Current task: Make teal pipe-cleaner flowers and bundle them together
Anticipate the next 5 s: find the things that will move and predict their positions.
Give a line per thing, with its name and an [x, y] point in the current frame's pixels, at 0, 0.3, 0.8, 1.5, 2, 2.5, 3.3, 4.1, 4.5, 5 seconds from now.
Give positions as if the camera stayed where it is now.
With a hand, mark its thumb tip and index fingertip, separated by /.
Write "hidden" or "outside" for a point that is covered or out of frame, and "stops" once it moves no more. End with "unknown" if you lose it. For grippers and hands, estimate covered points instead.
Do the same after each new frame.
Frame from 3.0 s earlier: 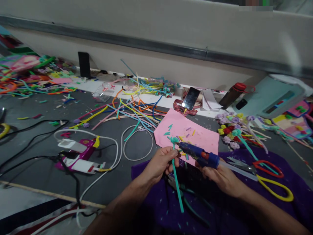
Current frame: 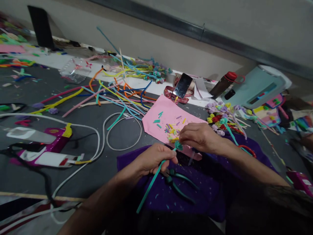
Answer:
teal pipe-cleaner flower with stem: [157, 173] [156, 174] [155, 174] [153, 168] [154, 161] [159, 157] [156, 156] stops
short teal pipe-cleaner piece: hidden hidden hidden hidden hidden hidden hidden [182, 134] [182, 133] [176, 130]
left hand: [177, 154]/[177, 164] [177, 155]/[177, 166] [177, 155]/[178, 166] [174, 149]/[176, 159] [171, 143]/[175, 152] [169, 139]/[174, 142] [169, 139]/[173, 143] [168, 138]/[172, 143] stops
right hand: [183, 143]/[180, 143] [182, 146]/[180, 146] [181, 145]/[180, 148] [190, 137]/[182, 134] [187, 146]/[181, 146] [192, 147]/[186, 146] [176, 144]/[177, 144] [185, 133]/[181, 131] [184, 132]/[183, 129] [180, 131]/[177, 126]

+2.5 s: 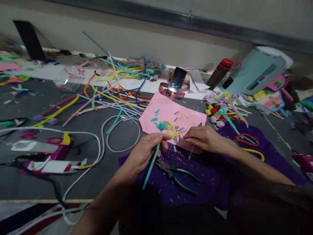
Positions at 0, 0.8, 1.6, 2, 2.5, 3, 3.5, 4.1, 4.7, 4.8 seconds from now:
short teal pipe-cleaner piece: hidden hidden [179, 130] [178, 128] [171, 126] [161, 131] [161, 133] [161, 135] [161, 130] [164, 131]
left hand: [164, 136]/[170, 139] [164, 136]/[170, 139] [164, 135]/[168, 139] [163, 135]/[168, 139] [163, 133]/[168, 138] [162, 134]/[163, 139] [159, 132]/[160, 141] [161, 133]/[162, 143] [159, 132]/[163, 139] [158, 131]/[163, 136]
right hand: [188, 141]/[184, 141] [174, 140]/[176, 140] [181, 128]/[178, 126] [181, 127]/[179, 125] [175, 127]/[172, 122] [164, 136]/[161, 129] [171, 133]/[166, 126] [165, 137]/[160, 134] [164, 130]/[165, 132] [166, 129]/[167, 131]

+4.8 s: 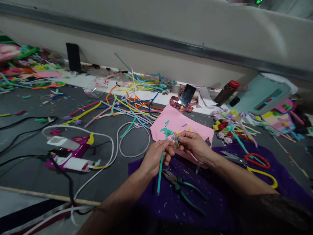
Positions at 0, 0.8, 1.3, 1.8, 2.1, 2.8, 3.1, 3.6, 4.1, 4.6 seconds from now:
teal pipe-cleaner flower with stem: [162, 161] [160, 161] [164, 170] [163, 174] [163, 175] [162, 173] [173, 173] [176, 171] [176, 175] [178, 174]
short teal pipe-cleaner piece: [176, 141] [177, 145] [188, 135] [181, 144] hidden hidden hidden hidden [181, 153] [180, 151]
left hand: [170, 140]/[174, 146] [170, 143]/[175, 148] [177, 151]/[182, 159] [179, 159]/[182, 169] [180, 160]/[182, 170] [180, 155]/[183, 166] [176, 148]/[180, 155] [179, 151]/[179, 157] [180, 154]/[180, 159] [178, 152]/[179, 157]
right hand: [178, 138]/[178, 141] [180, 147]/[179, 148] [190, 137]/[187, 135] [183, 147]/[182, 147] [180, 152]/[180, 152] [185, 136]/[183, 137] [189, 146]/[185, 146] [183, 153]/[180, 154] [183, 154]/[181, 155] [183, 150]/[180, 152]

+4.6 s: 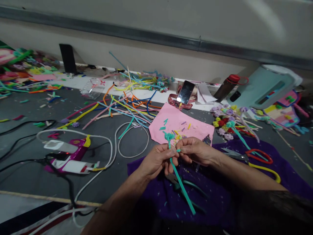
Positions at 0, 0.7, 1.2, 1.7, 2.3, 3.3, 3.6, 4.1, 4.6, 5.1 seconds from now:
teal pipe-cleaner flower with stem: [177, 174] [177, 173] [173, 171] [170, 172] [170, 170] stops
blue hot glue gun: [207, 140] [207, 140] [207, 140] [207, 140] [206, 148] [232, 141] [225, 135] [211, 133] [211, 135] [206, 137]
short teal pipe-cleaner piece: [179, 151] [179, 151] [178, 148] [177, 146] [177, 145] stops
left hand: [176, 151]/[178, 156] [176, 150]/[178, 155] [175, 147]/[179, 153] [176, 147]/[180, 155] [176, 146]/[177, 153] [173, 146]/[174, 152] stops
right hand: [181, 150]/[178, 152] [182, 150]/[180, 152] [181, 148]/[182, 149] [180, 150]/[178, 151] [210, 152]/[213, 149] [233, 144]/[221, 138] [230, 139]/[215, 135] [213, 152]/[206, 136] [215, 150]/[206, 137] [210, 145]/[203, 140]

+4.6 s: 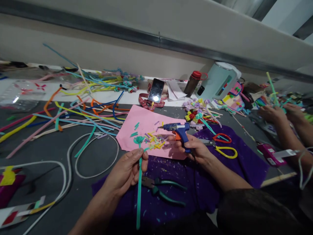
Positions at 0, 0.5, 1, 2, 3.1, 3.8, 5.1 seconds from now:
teal pipe-cleaner flower with stem: [140, 180] [140, 181] [140, 182] [145, 181] [148, 181] [148, 180] [141, 189]
blue hot glue gun: [179, 133] [176, 135] [179, 136] [178, 147] [176, 150] [177, 151] [172, 147]
left hand: [144, 151]/[147, 157] [144, 151]/[146, 158] [144, 152]/[147, 159] [145, 152]/[150, 160] [148, 153]/[152, 162] [148, 153]/[153, 162] [148, 156]/[152, 165]
right hand: [185, 146]/[177, 135] [181, 142]/[175, 137] [185, 137]/[180, 141] [179, 162]/[172, 157] [178, 169]/[176, 166] [179, 168]/[174, 164] [180, 158]/[175, 150]

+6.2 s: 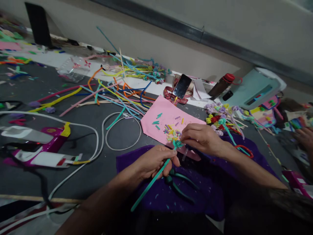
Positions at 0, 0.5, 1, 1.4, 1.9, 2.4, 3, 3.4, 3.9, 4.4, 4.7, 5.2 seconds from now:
teal pipe-cleaner flower with stem: [157, 175] [157, 176] [157, 178] [156, 176] [152, 176] [153, 177] [167, 158] [166, 156] [160, 149] [162, 146] [160, 141] [164, 147]
blue hot glue gun: [198, 139] [198, 139] [198, 139] [198, 139] [198, 139] [198, 139] [198, 139] [198, 139] [198, 139] [195, 141] [208, 137] [222, 136]
left hand: [177, 153]/[178, 166] [178, 153]/[177, 166] [177, 154]/[177, 167] [176, 152]/[176, 165] [177, 157]/[174, 171] [177, 155]/[175, 169] [166, 138]/[173, 133] [165, 137]/[166, 136] [163, 133]/[165, 136] [166, 136]/[168, 134] [163, 131]/[165, 130] [168, 137]/[170, 139]
right hand: [185, 142]/[182, 143] [182, 147]/[179, 146] [182, 147]/[180, 147] [185, 145]/[179, 140] [178, 140]/[170, 146] [180, 142]/[172, 144] [167, 148]/[168, 157] [162, 147]/[163, 155] [196, 134]/[192, 137] [197, 152]/[199, 145] [204, 145]/[203, 142] [217, 143]/[207, 142]

